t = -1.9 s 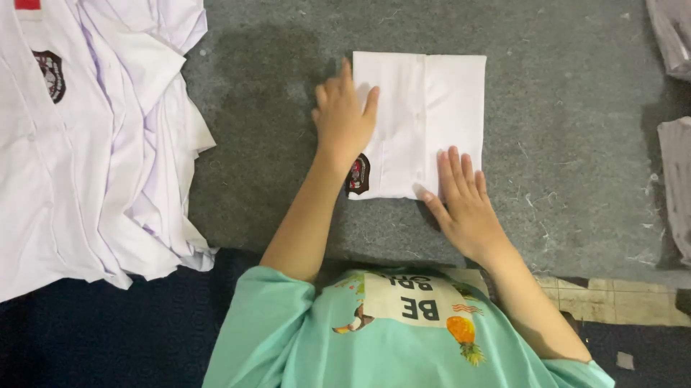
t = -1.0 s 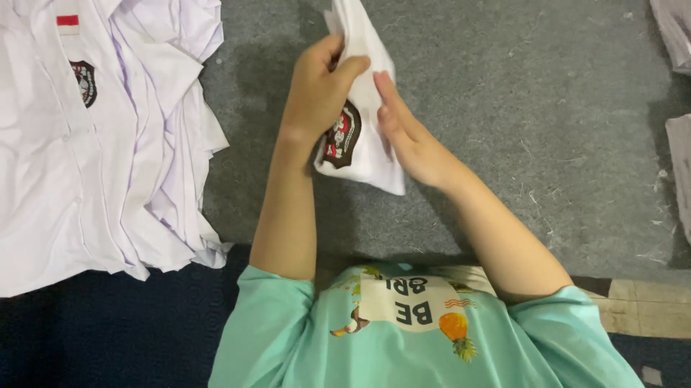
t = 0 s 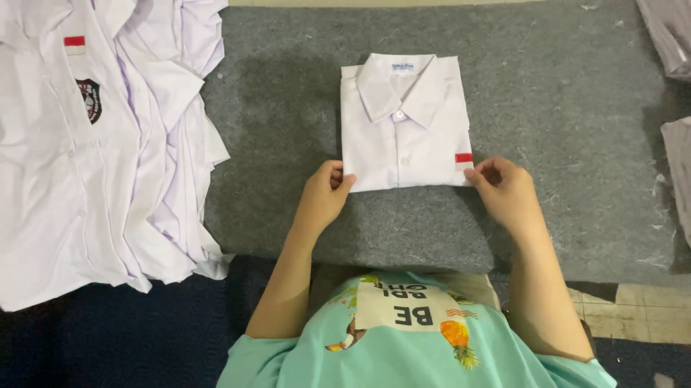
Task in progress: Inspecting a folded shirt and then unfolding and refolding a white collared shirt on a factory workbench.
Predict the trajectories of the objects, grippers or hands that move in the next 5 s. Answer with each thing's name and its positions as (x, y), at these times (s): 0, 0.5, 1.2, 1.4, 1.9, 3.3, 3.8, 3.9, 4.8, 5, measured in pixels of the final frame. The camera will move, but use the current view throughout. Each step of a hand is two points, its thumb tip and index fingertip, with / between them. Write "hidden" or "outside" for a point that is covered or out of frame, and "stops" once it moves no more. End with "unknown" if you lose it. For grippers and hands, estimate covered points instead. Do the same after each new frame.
left hand: (355, 178)/(344, 168) (340, 186)/(342, 187) (342, 157)/(341, 161) (349, 105)/(338, 92) (357, 79)/(361, 71) (354, 88)/(361, 75) (348, 89)/(338, 83) (348, 101)/(347, 110) (345, 132)/(348, 139) (343, 136)/(346, 143)
right hand: (471, 174)/(475, 174) (471, 181)/(469, 183) (482, 150)/(486, 160) (478, 96)/(477, 106) (457, 81)/(458, 74) (451, 75)/(444, 69) (459, 72)/(464, 75) (457, 87)/(468, 112) (461, 116)/(461, 127) (467, 125)/(465, 130)

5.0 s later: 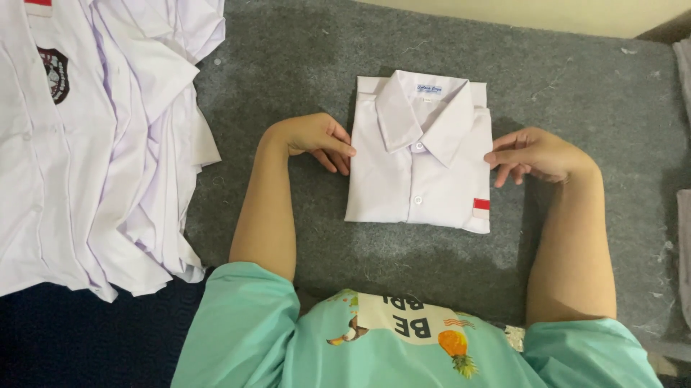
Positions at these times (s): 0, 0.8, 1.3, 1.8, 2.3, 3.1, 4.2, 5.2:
left hand: (355, 156)/(356, 162) (356, 169)/(355, 175) (356, 169)/(356, 175) (357, 163)/(353, 170) (356, 165)/(354, 172) (363, 98)/(357, 102) (474, 216)/(488, 171) (413, 122)/(400, 82)
right hand: (487, 161)/(483, 165) (485, 177)/(492, 186) (492, 181)/(479, 181) (485, 174)/(501, 183) (487, 174)/(499, 183) (494, 106)/(489, 110) (491, 102)/(489, 115) (432, 126)/(454, 96)

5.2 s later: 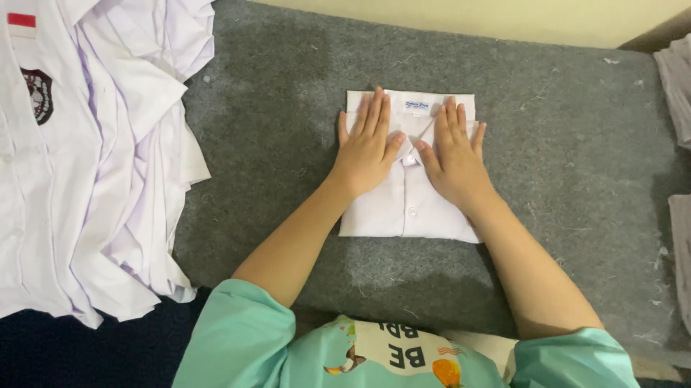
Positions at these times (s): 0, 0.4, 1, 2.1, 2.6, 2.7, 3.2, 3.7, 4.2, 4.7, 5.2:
left hand: (401, 137)/(387, 98) (404, 142)/(390, 105) (409, 143)/(387, 97) (420, 159)/(386, 98) (473, 241)/(490, 187) (473, 259)/(485, 205) (470, 274)/(494, 223) (457, 211)/(464, 203) (427, 142)/(418, 142) (420, 136)/(414, 136) (448, 106)/(434, 113)
right hand: (419, 142)/(440, 111) (414, 140)/(437, 113) (415, 143)/(443, 107) (420, 138)/(441, 108) (479, 131)/(481, 123) (477, 129)/(480, 122) (475, 128)/(480, 125) (476, 125)/(479, 121) (439, 213)/(448, 215) (439, 213)/(440, 207) (457, 185)/(454, 178)

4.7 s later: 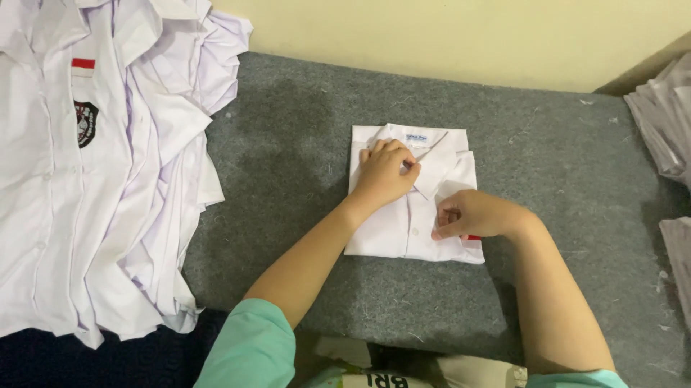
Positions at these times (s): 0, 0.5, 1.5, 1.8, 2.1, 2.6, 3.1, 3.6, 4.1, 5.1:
left hand: (419, 167)/(413, 168) (442, 141)/(430, 148) (441, 142)/(436, 140) (441, 143)/(437, 140) (439, 144)/(436, 142) (437, 143)/(441, 130) (436, 143)/(452, 145) (438, 146)/(451, 142) stops
right hand: (438, 237)/(440, 232) (455, 211)/(452, 205) (469, 164)/(475, 164) (475, 155)/(473, 158) (476, 157)/(474, 159) (468, 197)/(463, 173) (430, 284)/(412, 242) (447, 208)/(445, 181) (428, 235)/(426, 202) (427, 229)/(416, 203)

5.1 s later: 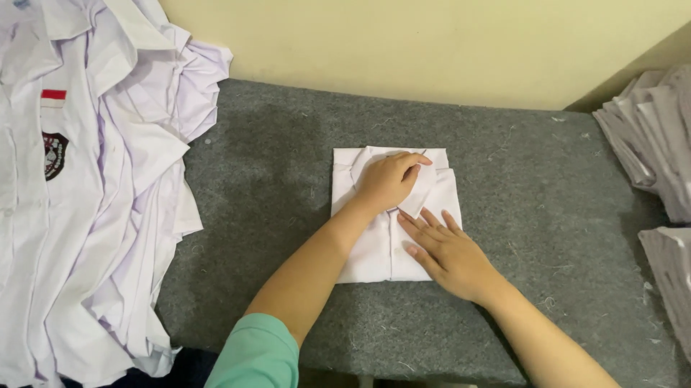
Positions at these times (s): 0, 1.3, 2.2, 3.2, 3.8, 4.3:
left hand: (417, 169)/(428, 163) (413, 168)/(422, 163) (371, 242)/(386, 213) (339, 199)/(334, 169) (396, 306)/(410, 265) (356, 283)/(325, 243)
right hand: (409, 251)/(397, 224) (449, 203)/(448, 181) (401, 255)/(392, 218) (404, 256)/(392, 227) (452, 232)/(459, 241) (462, 290)/(474, 286)

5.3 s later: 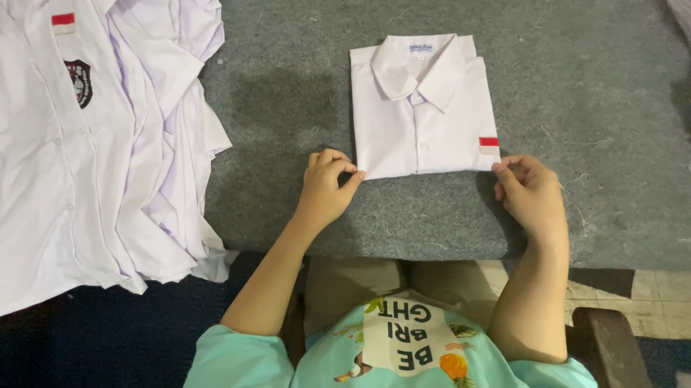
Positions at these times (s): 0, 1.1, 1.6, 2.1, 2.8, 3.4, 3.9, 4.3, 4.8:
folded white collared shirt: (424, 109) (417, 161) stops
left hand: (362, 176)/(353, 177) (433, 235)/(431, 184) (441, 236)/(431, 185) (440, 236)/(430, 185) (429, 221)/(428, 177) (394, 146)/(403, 128) (398, 116)/(409, 130) (411, 118)/(403, 121) (411, 117)/(401, 125)
right hand: (498, 163)/(497, 167) (419, 241)/(426, 187) (468, 221)/(464, 177) (467, 186)/(472, 148) (450, 185)/(471, 133) (409, 196)/(428, 152) (412, 133)/(410, 138) (411, 139)/(416, 138) (405, 143)/(418, 145)

